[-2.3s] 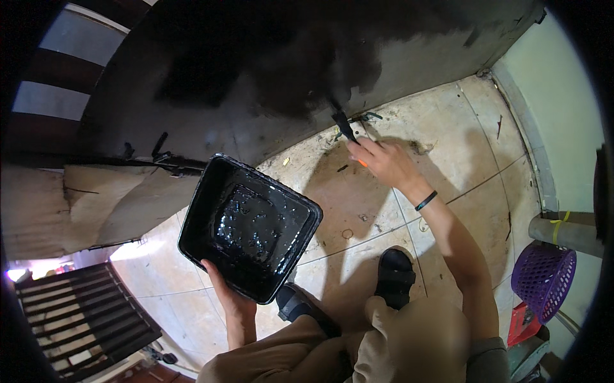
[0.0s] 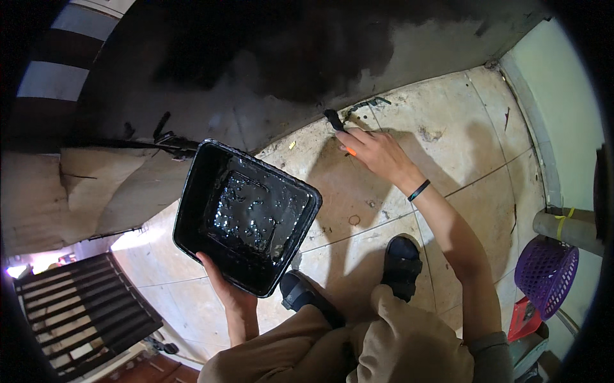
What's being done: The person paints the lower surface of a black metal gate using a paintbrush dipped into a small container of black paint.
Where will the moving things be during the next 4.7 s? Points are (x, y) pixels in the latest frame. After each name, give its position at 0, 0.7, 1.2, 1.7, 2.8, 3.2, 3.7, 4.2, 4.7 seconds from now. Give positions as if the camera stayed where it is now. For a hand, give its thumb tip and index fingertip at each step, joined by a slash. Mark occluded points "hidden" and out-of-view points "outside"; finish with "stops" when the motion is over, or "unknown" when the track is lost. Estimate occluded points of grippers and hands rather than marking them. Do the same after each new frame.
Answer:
black square plastic paint container: (247, 217) (245, 220) (254, 211) (257, 211) (256, 226) (299, 210) (390, 182) (410, 158) (373, 146)
paintbrush with orange-tipped handle: (341, 132) (351, 124) (377, 105) (378, 97) (358, 96) (359, 180) (496, 228) (506, 216) (470, 164)
left hand: (196, 256)/(215, 226) (197, 256)/(216, 228) (204, 250)/(225, 220) (209, 248)/(234, 218) (229, 255)/(234, 240) (277, 227)/(270, 214) (359, 203)/(335, 168) (376, 190)/(338, 147) (338, 165)/(325, 155)
right hand: (349, 149)/(342, 133) (354, 145)/(352, 128) (380, 128)/(379, 111) (391, 126)/(384, 105) (378, 121)/(365, 104) (373, 172)/(372, 166) (520, 227)/(510, 220) (531, 215)/(521, 208) (497, 162)/(479, 158)

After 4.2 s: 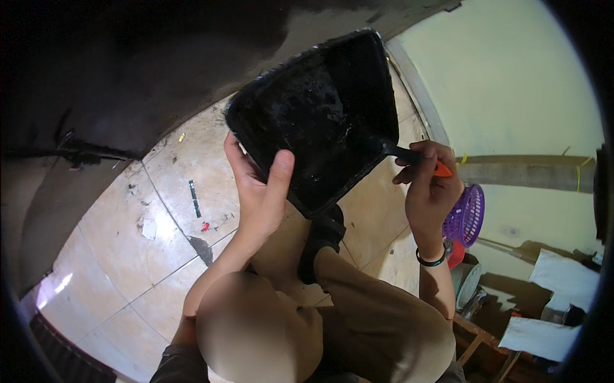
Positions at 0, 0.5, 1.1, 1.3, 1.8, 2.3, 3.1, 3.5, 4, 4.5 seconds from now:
black square plastic paint container: (314, 120) (271, 119) (250, 141) (229, 160) (181, 269) (181, 312) (176, 314) (162, 310) hidden hidden
paintbrush with orange-tipped handle: (407, 156) (364, 123) (328, 82) (310, 74) (288, 86) (275, 89) (254, 102) (244, 106) stops
left hand: (289, 149)/(242, 120) (241, 140)/(222, 136) (216, 164)/(211, 162) (195, 191)/(193, 185) (166, 327)/(166, 301) (183, 362)/(182, 340) (175, 360)/(180, 343) (166, 362)/(166, 345) unknown
right hand: (430, 151)/(419, 148) (389, 118)/(371, 118) (362, 84)/(344, 83) (319, 83)/(315, 75) (295, 105)/(290, 90) (284, 104)/(279, 95) (254, 111)/(246, 100) (244, 113)/(237, 102) (245, 120)/(239, 110) (245, 111)/(238, 101)

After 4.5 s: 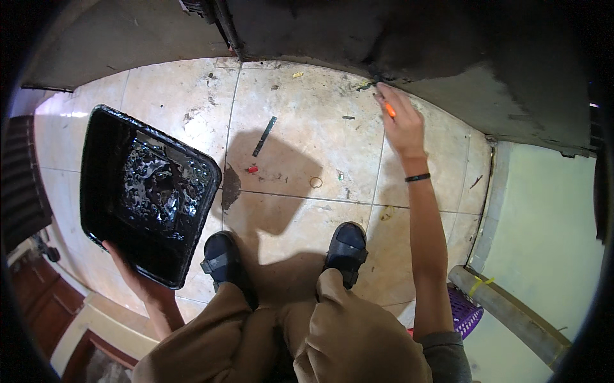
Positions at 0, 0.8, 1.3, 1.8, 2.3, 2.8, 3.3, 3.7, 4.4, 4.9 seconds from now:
black square plastic paint container: hidden (144, 195) (149, 198) (145, 197) (177, 189) (181, 192) (169, 191) (169, 191) (164, 191) (159, 191)
paintbrush with orange-tipped handle: (383, 95) (346, 86) (273, 80) (283, 75) (318, 65) (337, 105) (324, 91) (315, 93) (304, 87) (315, 87)
right hand: (379, 100)/(382, 87) (351, 97)/(354, 82) (276, 93)/(271, 78) (286, 94)/(281, 81) (337, 58)/(333, 59) (342, 119)/(334, 116) (326, 99)/(319, 96) (319, 104)/(315, 99) (304, 92)/(306, 88) (313, 95)/(315, 90)

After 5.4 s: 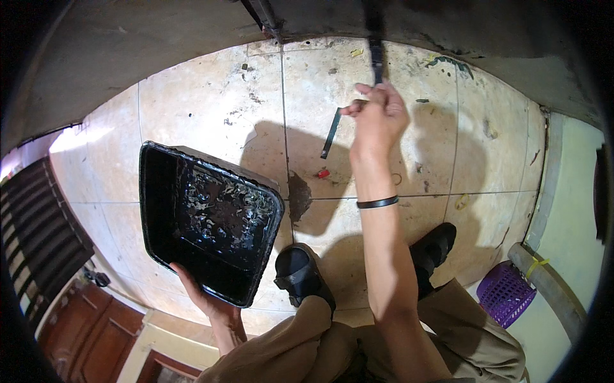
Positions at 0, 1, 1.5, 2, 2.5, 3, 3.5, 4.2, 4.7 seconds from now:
black square plastic paint container: (211, 219) (207, 223) (201, 224) (204, 224) (199, 225) (198, 226) (200, 227) (195, 226) (191, 225)
paintbrush with orange-tipped handle: (378, 72) (378, 69) (363, 68) (368, 63) (358, 72) (345, 69) (332, 66) (411, 71) (389, 69)
left hand: (169, 271)/(182, 242) (167, 275)/(177, 250) (166, 273)/(177, 249) (167, 274)/(177, 250) (164, 276)/(176, 247) (164, 277)/(175, 252) (163, 276)/(175, 250) (158, 277)/(169, 252) (161, 278)/(170, 252)
right hand: (379, 88)/(376, 79) (382, 81)/(374, 75) (363, 80)/(357, 75) (371, 77)/(364, 70) (363, 88)/(356, 80) (345, 81)/(341, 74) (331, 76)/(331, 68) (418, 83)/(410, 76) (389, 79)/(386, 71)

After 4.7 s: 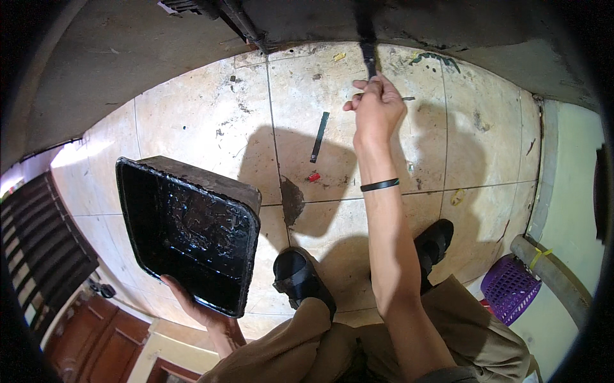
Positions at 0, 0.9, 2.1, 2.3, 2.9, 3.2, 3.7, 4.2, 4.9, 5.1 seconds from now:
paintbrush with orange-tipped handle: (371, 70) (430, 72) (462, 59) (424, 68) (449, 70) (466, 64) (466, 70) (450, 79) (457, 82) (466, 67)
left hand: (161, 283)/(170, 259) (161, 286)/(168, 263) (161, 283)/(173, 249) (163, 282)/(174, 251) (161, 288)/(171, 251) (161, 285)/(169, 248) (163, 283)/(175, 245) stops
right hand: (372, 79)/(370, 72) (437, 92)/(428, 82) (461, 86)/(454, 69) (431, 89)/(427, 77) (450, 98)/(444, 83) (475, 77)/(466, 62) (474, 85)/(464, 71) (455, 96)/(447, 88) (458, 96)/(450, 91) (472, 84)/(465, 71)

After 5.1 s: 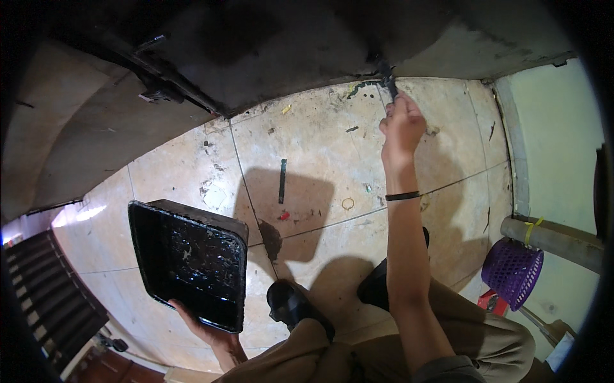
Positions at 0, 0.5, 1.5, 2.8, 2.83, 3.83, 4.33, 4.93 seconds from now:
paintbrush with orange-tipped handle: (390, 85) (420, 83) (396, 99) (383, 96) (383, 95) (376, 92) (394, 97) (407, 98)
left hand: (169, 305)/(178, 279) (169, 306)/(175, 281) (168, 307)/(176, 283) (172, 309)/(164, 296) (172, 309)/(164, 295) (168, 309)/(167, 294) stops
right hand: (399, 99)/(392, 89) (425, 97)/(419, 89) (399, 111)/(396, 110) (390, 103)/(383, 100) (389, 106)/(384, 104) (383, 105)/(376, 104) (400, 105)/(396, 104) (414, 107)/(405, 110)

